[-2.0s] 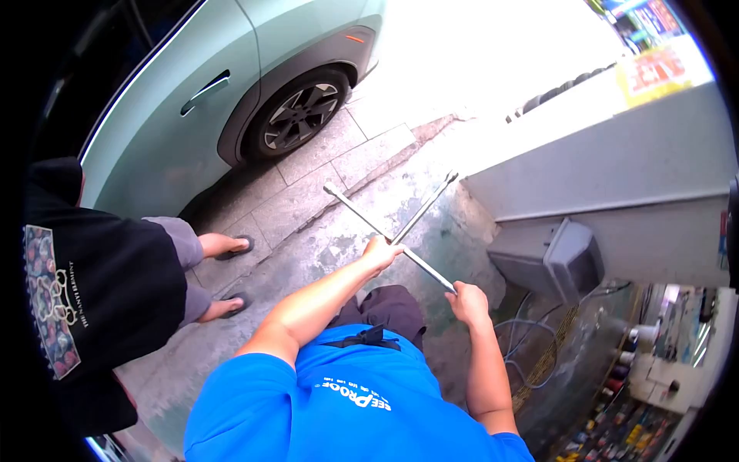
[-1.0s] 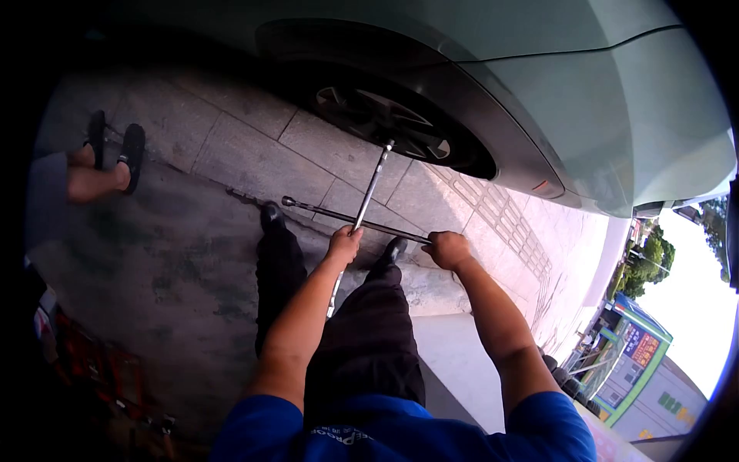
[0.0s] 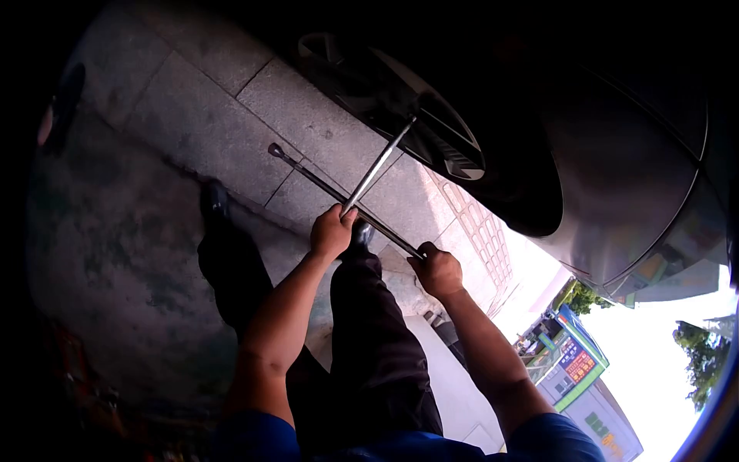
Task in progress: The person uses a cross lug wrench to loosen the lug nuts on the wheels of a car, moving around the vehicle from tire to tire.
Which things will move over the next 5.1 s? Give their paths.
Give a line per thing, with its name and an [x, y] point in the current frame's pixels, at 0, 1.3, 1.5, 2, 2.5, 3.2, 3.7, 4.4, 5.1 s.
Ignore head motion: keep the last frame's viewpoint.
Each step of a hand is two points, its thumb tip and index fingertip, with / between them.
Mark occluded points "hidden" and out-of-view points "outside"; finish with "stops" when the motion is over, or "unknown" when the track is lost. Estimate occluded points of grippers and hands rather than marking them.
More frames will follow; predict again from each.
silver cross lug wrench: [349, 206] [316, 210] [313, 207] [307, 198] [324, 191] [320, 200] [302, 181] [306, 175] [308, 194]
left hand: [355, 210]/[345, 216] [323, 207]/[316, 219] [322, 199]/[312, 219] [312, 188]/[305, 213] [336, 201]/[332, 198] [329, 212]/[322, 206] [315, 190]/[305, 188] [327, 192]/[314, 173] [327, 213]/[307, 196]
right hand: [412, 259]/[423, 256] [359, 252]/[374, 250] [366, 260]/[378, 254] [370, 268]/[373, 255] [389, 255]/[401, 252] [395, 262]/[395, 258] [378, 241]/[376, 234] [379, 236]/[381, 231] [379, 248]/[376, 244]

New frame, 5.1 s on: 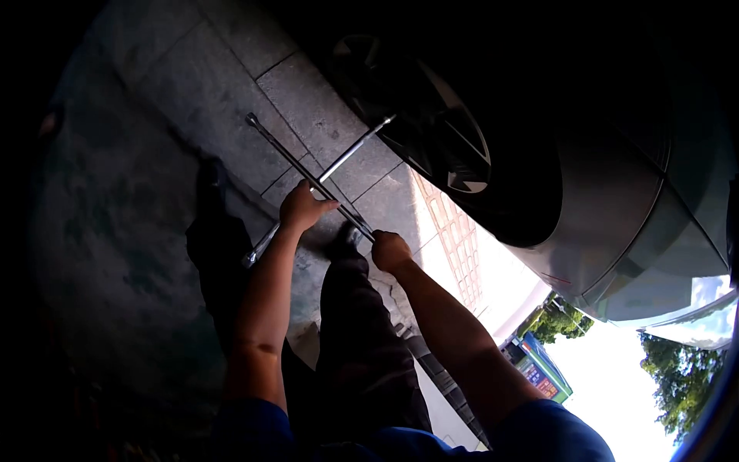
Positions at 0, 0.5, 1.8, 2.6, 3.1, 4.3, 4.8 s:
silver cross lug wrench: [316, 185] [319, 177] [333, 204] [342, 189] [348, 252] [398, 419] [405, 409]
left hand: [335, 205]/[315, 186] [335, 196]/[322, 178] [352, 222]/[328, 208] [362, 205]/[340, 192] [343, 257]/[310, 223] [511, 427]/[505, 424] [488, 426]/[486, 427]
right hand: [377, 246]/[374, 242] [373, 242]/[373, 235] [372, 244]/[380, 245] [381, 234]/[387, 234] [375, 289]/[388, 284] [389, 426]/[387, 424] [399, 418]/[400, 418]

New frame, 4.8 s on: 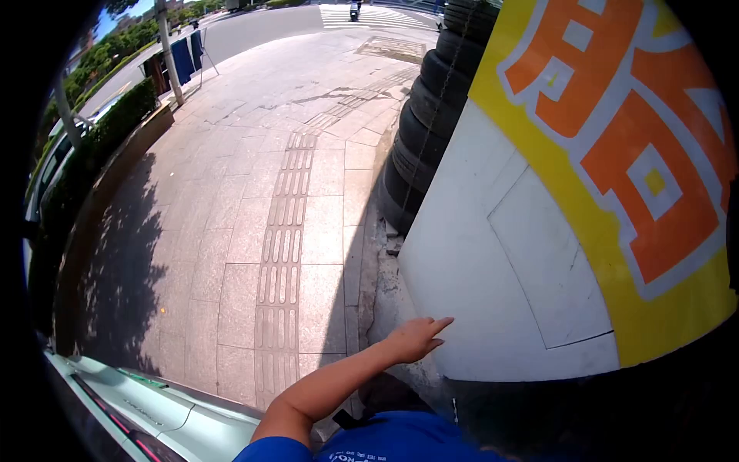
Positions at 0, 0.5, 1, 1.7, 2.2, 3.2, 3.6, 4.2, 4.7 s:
silver cross lug wrench: [455, 410] [372, 313] [306, 220] [179, 179] [120, 198] [62, 270] [58, 312] hidden hidden
left hand: [426, 353]/[432, 331] [248, 356]/[246, 359] [179, 259]/[179, 260] [158, 278]/[164, 284] [85, 276]/[87, 282] [72, 341]/[75, 343] unknown
right hand: [467, 413]/[466, 416] [412, 330]/[415, 333] [314, 232]/[316, 232] [187, 170]/[188, 166] [124, 184]/[125, 185] [63, 264]/[63, 263] [57, 306]/[56, 304] unknown

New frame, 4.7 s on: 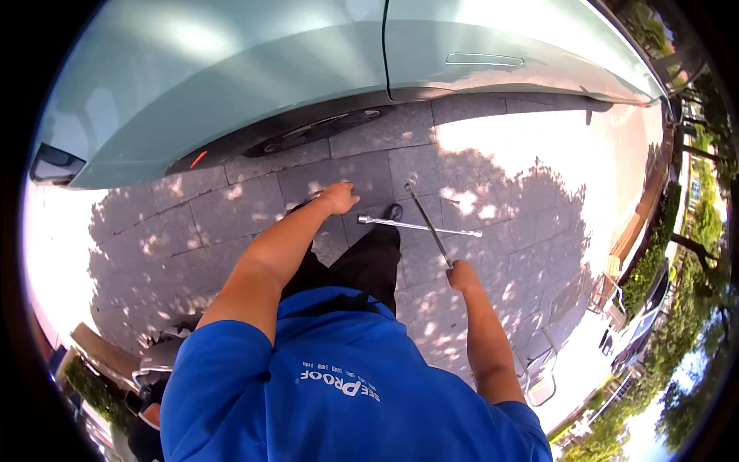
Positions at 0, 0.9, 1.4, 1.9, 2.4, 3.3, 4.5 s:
silver cross lug wrench: [432, 229] [333, 204] [325, 187] [342, 180] [340, 179] [335, 183] [336, 187]
left hand: [357, 199]/[350, 189] [336, 201]/[341, 207] [330, 187]/[333, 192] [338, 180]/[337, 183] [335, 181]/[333, 186] stops
right hand: [446, 271]/[452, 272] [377, 193]/[372, 188] [364, 185]/[360, 178] [381, 172]/[380, 166] [384, 171]/[385, 165] [372, 170]/[371, 166] [375, 177]/[374, 172]

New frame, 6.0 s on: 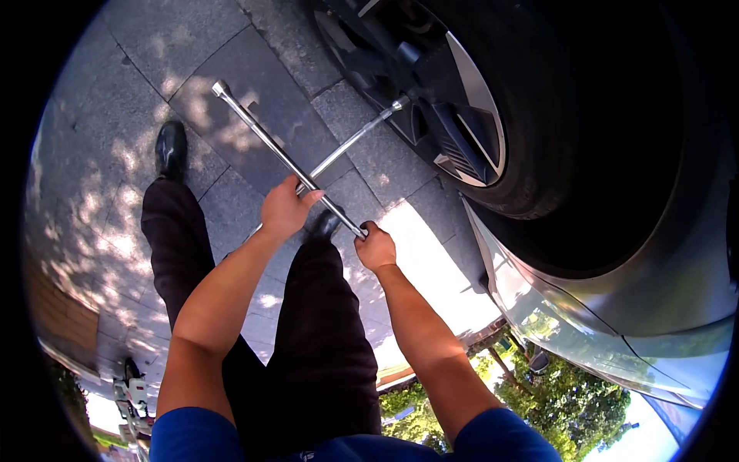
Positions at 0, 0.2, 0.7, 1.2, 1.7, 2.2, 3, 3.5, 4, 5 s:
silver cross lug wrench: [307, 180] [309, 171] [325, 178] [319, 168] [311, 177] [316, 186] [334, 189] [323, 193] [311, 185] [321, 168]
left hand: [320, 192]/[304, 186] [323, 183]/[308, 178] [332, 187]/[324, 187] [327, 178]/[319, 174] [325, 194]/[306, 180] [335, 211]/[308, 193] [350, 210]/[326, 191] [341, 220]/[318, 201] [333, 203]/[305, 190] [334, 186]/[318, 175]
right hand: [359, 237]/[365, 227] [364, 235]/[370, 223] [377, 247]/[387, 231] [374, 241]/[383, 236] [374, 252]/[377, 249] [381, 270]/[384, 261] [389, 255]/[401, 248] [391, 268]/[395, 258] [379, 251]/[380, 244] [380, 237]/[384, 234]

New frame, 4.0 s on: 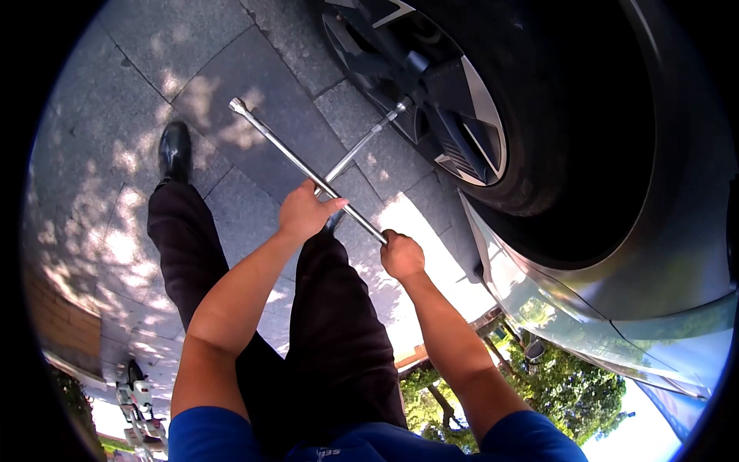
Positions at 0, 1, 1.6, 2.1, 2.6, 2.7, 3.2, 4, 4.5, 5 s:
silver cross lug wrench: [322, 185] [330, 168] [357, 313] [390, 381] [334, 399] [330, 410] [376, 401] [418, 380] [457, 354] [482, 331]
left hand: [346, 202]/[317, 190] [344, 185]/[326, 174] [76, 326]/[73, 318] outside/[201, 444] [429, 363]/[419, 362] [460, 333]/[455, 332] [464, 372]/[465, 367] [467, 344]/[467, 338] [470, 343]/[468, 339] [479, 332]/[474, 333]
right hand: [386, 245]/[387, 239] [388, 232]/[391, 230] [393, 355]/[388, 345] [374, 397]/[369, 396] [323, 407]/[319, 408] [323, 415]/[321, 419] [374, 402]/[375, 405] [414, 386]/[414, 388] [451, 362]/[450, 363] [485, 341]/[485, 338]

